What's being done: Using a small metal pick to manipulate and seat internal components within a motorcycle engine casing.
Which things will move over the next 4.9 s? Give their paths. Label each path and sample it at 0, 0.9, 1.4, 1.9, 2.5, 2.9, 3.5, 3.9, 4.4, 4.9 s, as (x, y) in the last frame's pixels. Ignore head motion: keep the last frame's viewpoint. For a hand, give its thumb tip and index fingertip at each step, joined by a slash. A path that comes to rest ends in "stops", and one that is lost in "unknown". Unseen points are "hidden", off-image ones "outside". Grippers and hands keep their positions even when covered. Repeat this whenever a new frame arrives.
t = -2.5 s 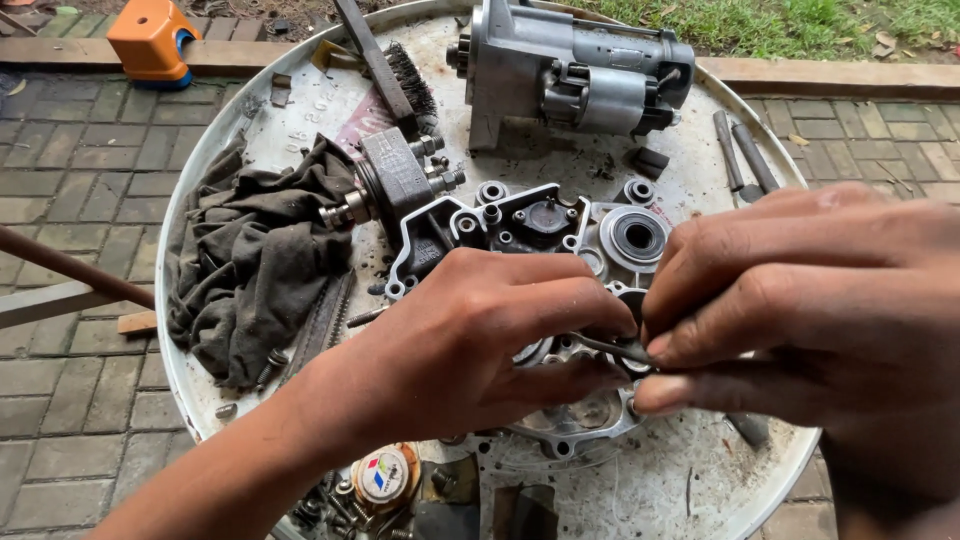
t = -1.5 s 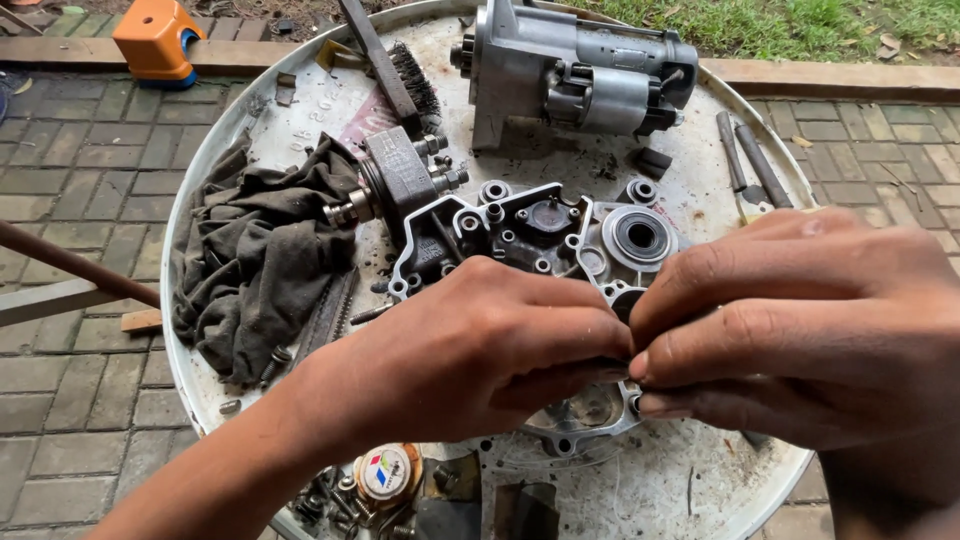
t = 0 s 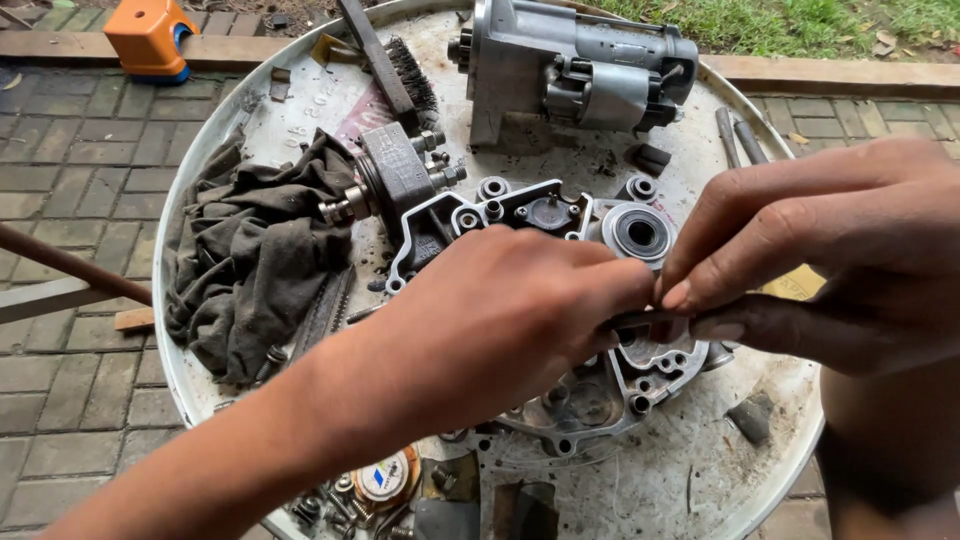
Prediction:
small metal pick: (636, 321) (619, 311) (634, 291) (640, 282) (646, 300) (636, 282) (610, 279) (632, 295) (617, 292) (636, 283)
left hand: (598, 313)/(622, 315) (620, 335)/(603, 325) (649, 323)/(599, 296) (639, 313)/(628, 290) (650, 331)/(655, 311) (641, 303)/(651, 285) (635, 294)/(633, 281) (644, 316)/(627, 310) (639, 318)/(611, 320) (643, 319)/(599, 308)
right hand: (693, 328)/(674, 303) (681, 319)/(640, 278) (686, 279)/(657, 263) (665, 298)/(659, 259) (684, 299)/(644, 275) (655, 290)/(654, 251) (637, 268)/(682, 232) (657, 288)/(735, 282) (614, 319)/(631, 273) (629, 323)/(715, 261)

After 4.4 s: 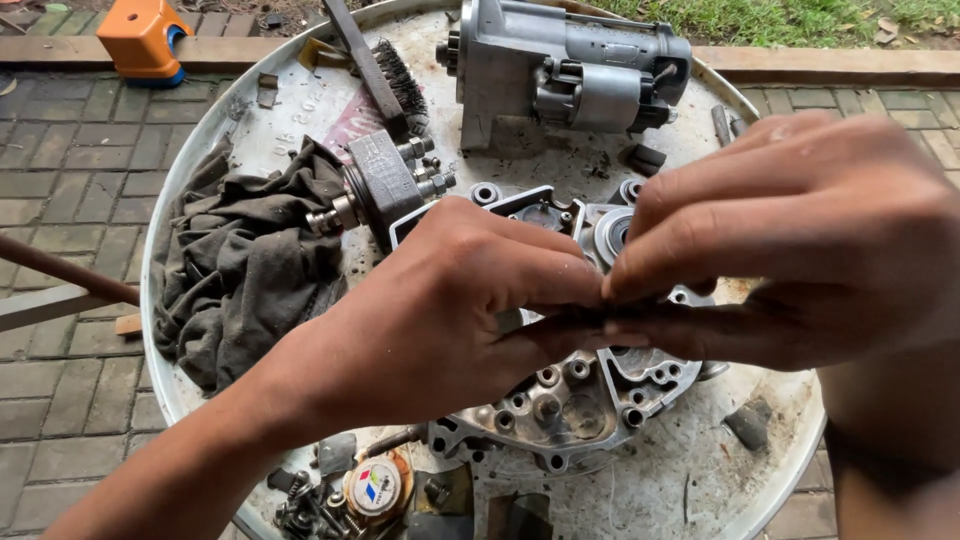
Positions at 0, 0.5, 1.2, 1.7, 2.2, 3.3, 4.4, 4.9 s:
small metal pick: (600, 314) (620, 303) (626, 307) (620, 334) (609, 336) (625, 340) (634, 340) (630, 352)
left hand: (623, 339)/(594, 342) (629, 338)/(583, 327) (632, 335)/(592, 328) (626, 358)/(607, 358) (627, 359)/(586, 365) (639, 367)/(619, 361) (640, 360)/(597, 365) (637, 376)/(639, 365)
right hand: (595, 343)/(613, 294) (611, 347)/(699, 282) (616, 357)/(711, 284) (656, 360)/(642, 325) (660, 361)/(607, 333) (642, 370)/(674, 326) (642, 389)/(639, 306) (707, 373)/(649, 349)

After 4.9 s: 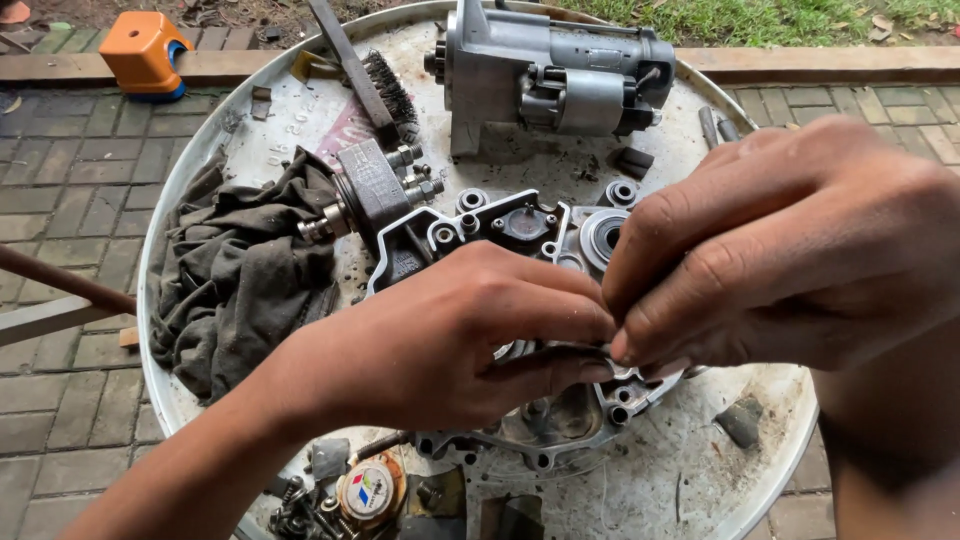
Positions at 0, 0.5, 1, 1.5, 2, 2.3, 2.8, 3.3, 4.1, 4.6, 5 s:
small metal pick: (600, 349) (612, 344) (584, 341) (587, 312) (604, 332) (615, 345) (605, 327) (575, 328) (596, 346) (613, 339) (584, 341)
left hand: (609, 373)/(613, 363) (629, 368)/(592, 357) (625, 361)/(575, 360) (625, 332)/(590, 300) (618, 357)/(601, 352) (606, 363)/(615, 352) (608, 346)/(609, 338) (630, 335)/(599, 311) (602, 359)/(612, 351) (614, 357)/(600, 353) (613, 360)/(601, 359)
right hand: (666, 368)/(617, 347) (628, 369)/(645, 318) (612, 364)/(623, 328) (593, 347)/(640, 274) (597, 348)/(718, 332) (608, 402)/(670, 329) (623, 337)/(660, 321) (604, 319)/(723, 314) (607, 370)/(720, 347) (600, 357)/(688, 325) (610, 355)/(710, 337)

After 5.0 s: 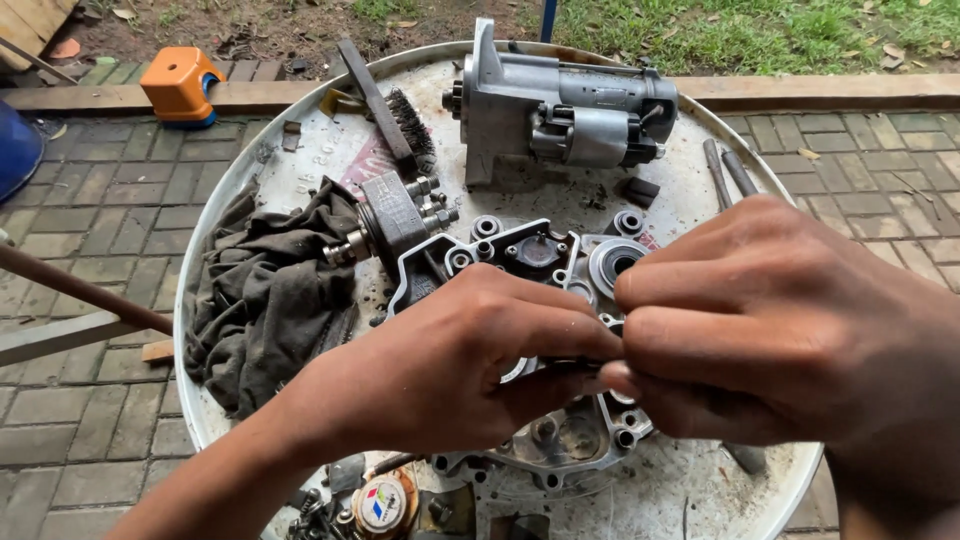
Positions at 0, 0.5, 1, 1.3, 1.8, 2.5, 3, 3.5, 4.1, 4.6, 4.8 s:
small metal pick: (585, 363) (608, 343) (582, 364) (574, 360) (594, 362) (572, 360) (615, 365) (589, 361) (571, 361) (596, 368) (595, 365)
left hand: (612, 381)/(601, 380) (609, 365)/(604, 351) (624, 385)/(621, 352) (619, 384)/(609, 363) (612, 386)/(599, 375) (621, 376)/(600, 350) (620, 382)/(622, 361) (618, 387)/(628, 353) (620, 371)/(589, 350) (615, 385)/(618, 374) (612, 384)/(622, 375)
right hand: (608, 376)/(700, 361) (591, 383)/(676, 326) (611, 364)/(711, 354) (610, 373)/(728, 351) (617, 374)/(689, 359) (608, 366)/(715, 347) (623, 380)/(630, 337) (616, 384)/(662, 346) (582, 386)/(718, 331) (671, 395)/(627, 379) (658, 402)/(635, 381)

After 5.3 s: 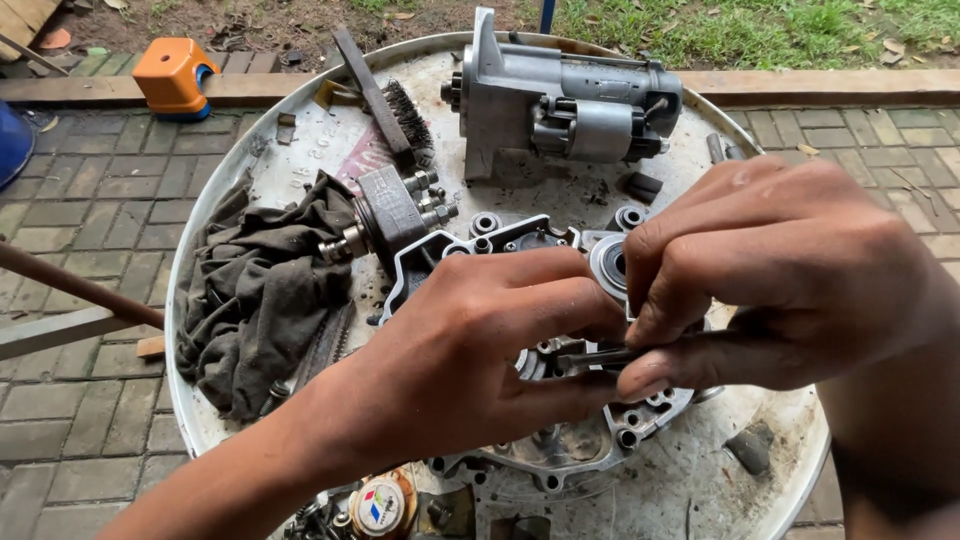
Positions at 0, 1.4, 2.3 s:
small metal pick: (600, 357) (556, 355) (587, 340)
left hand: (633, 385)/(613, 339) (620, 360)/(586, 350) (617, 358)/(598, 341)
right hand: (618, 393)/(661, 332) (577, 362)/(715, 329) (603, 365)/(662, 306)

